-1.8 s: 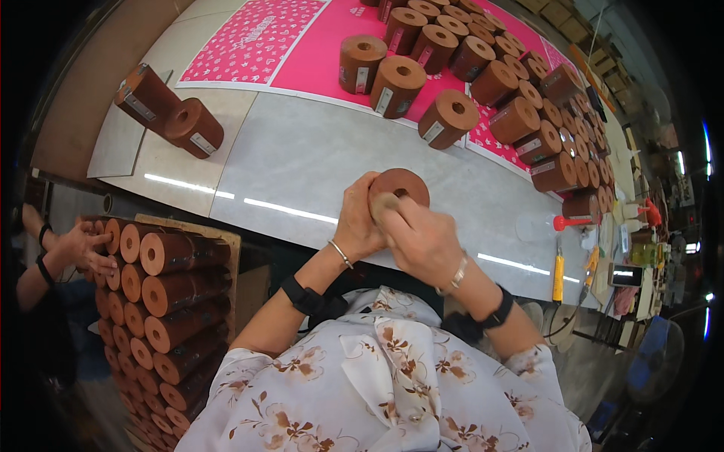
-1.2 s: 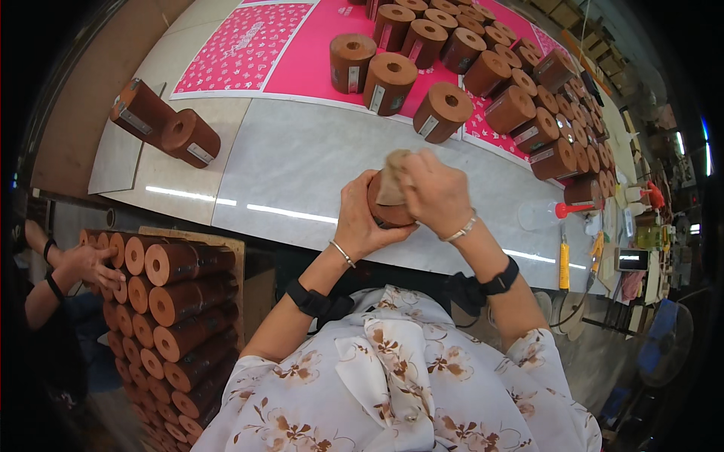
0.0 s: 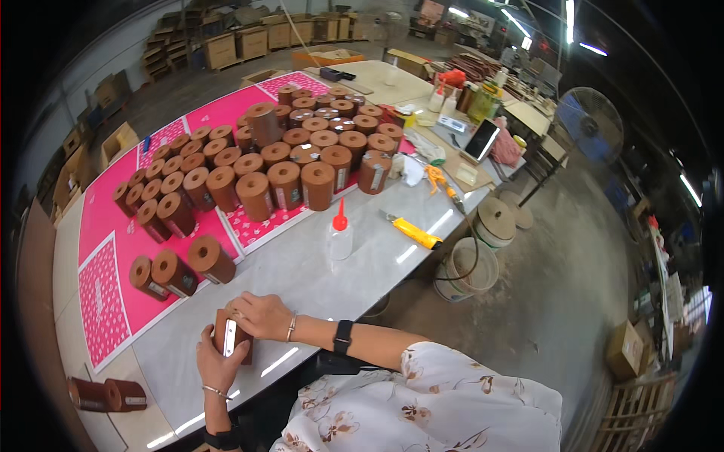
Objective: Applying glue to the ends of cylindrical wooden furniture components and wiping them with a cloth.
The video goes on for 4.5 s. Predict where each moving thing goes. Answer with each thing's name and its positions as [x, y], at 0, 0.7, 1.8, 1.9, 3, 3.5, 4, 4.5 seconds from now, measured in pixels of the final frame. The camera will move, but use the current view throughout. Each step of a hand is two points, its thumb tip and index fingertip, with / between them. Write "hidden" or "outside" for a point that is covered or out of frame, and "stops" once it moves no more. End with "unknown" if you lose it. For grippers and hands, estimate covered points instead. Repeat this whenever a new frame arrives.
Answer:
brown wooden cylinder with metal strips: [233, 336] [234, 336] [249, 310] [254, 327] [256, 325] [258, 322] [262, 331] [259, 316]
small beige cloth: [232, 310] hidden [234, 336] [237, 305] [260, 298] [250, 345] [256, 309] [244, 346]
left hand: [247, 347]/[212, 325] [247, 358]/[218, 347] [276, 344]/[231, 326] [279, 345]/[232, 327] [278, 349]/[237, 337] [281, 352]/[239, 336] [285, 354]/[240, 334] [274, 350]/[238, 330]
right hand: [240, 318]/[236, 311] [230, 369]/[225, 362] [237, 329]/[234, 326] [241, 309]/[238, 304] [266, 305]/[263, 299] [262, 346]/[258, 342] [262, 311]/[256, 303] [254, 346]/[244, 337]

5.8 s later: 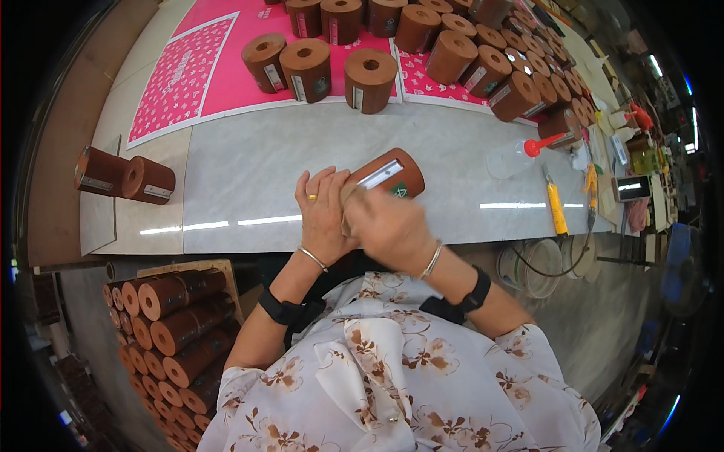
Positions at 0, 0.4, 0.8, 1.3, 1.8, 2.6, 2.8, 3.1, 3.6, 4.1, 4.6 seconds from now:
brown wooden cylinder with metal strips: [385, 182] [393, 189] [381, 208] [375, 200] [344, 183] [353, 182] [338, 199] [354, 170] [353, 185] [351, 186] [345, 184]
small beige cloth: [351, 203] [364, 195] [393, 187] [436, 178] [368, 196] [355, 186] [319, 159] [320, 182] [342, 172] [354, 155] [356, 167]
left hand: [371, 224]/[348, 172] [382, 234]/[355, 183] [371, 237]/[363, 187] [364, 235]/[350, 178] [366, 212]/[326, 152] [370, 214]/[334, 163] [369, 213]/[336, 165] [366, 209]/[335, 165] [376, 213]/[344, 161] [371, 213]/[335, 160] [369, 211]/[330, 161]
right hand: [364, 203]/[363, 193] [378, 201]/[378, 189] [400, 191]/[402, 180] [440, 166]/[445, 161] [375, 190]/[376, 177] [361, 194]/[353, 182] [333, 181]/[329, 169] [334, 204]/[320, 194] [354, 173]/[342, 163] [363, 161]/[360, 148] [364, 172]/[361, 157]

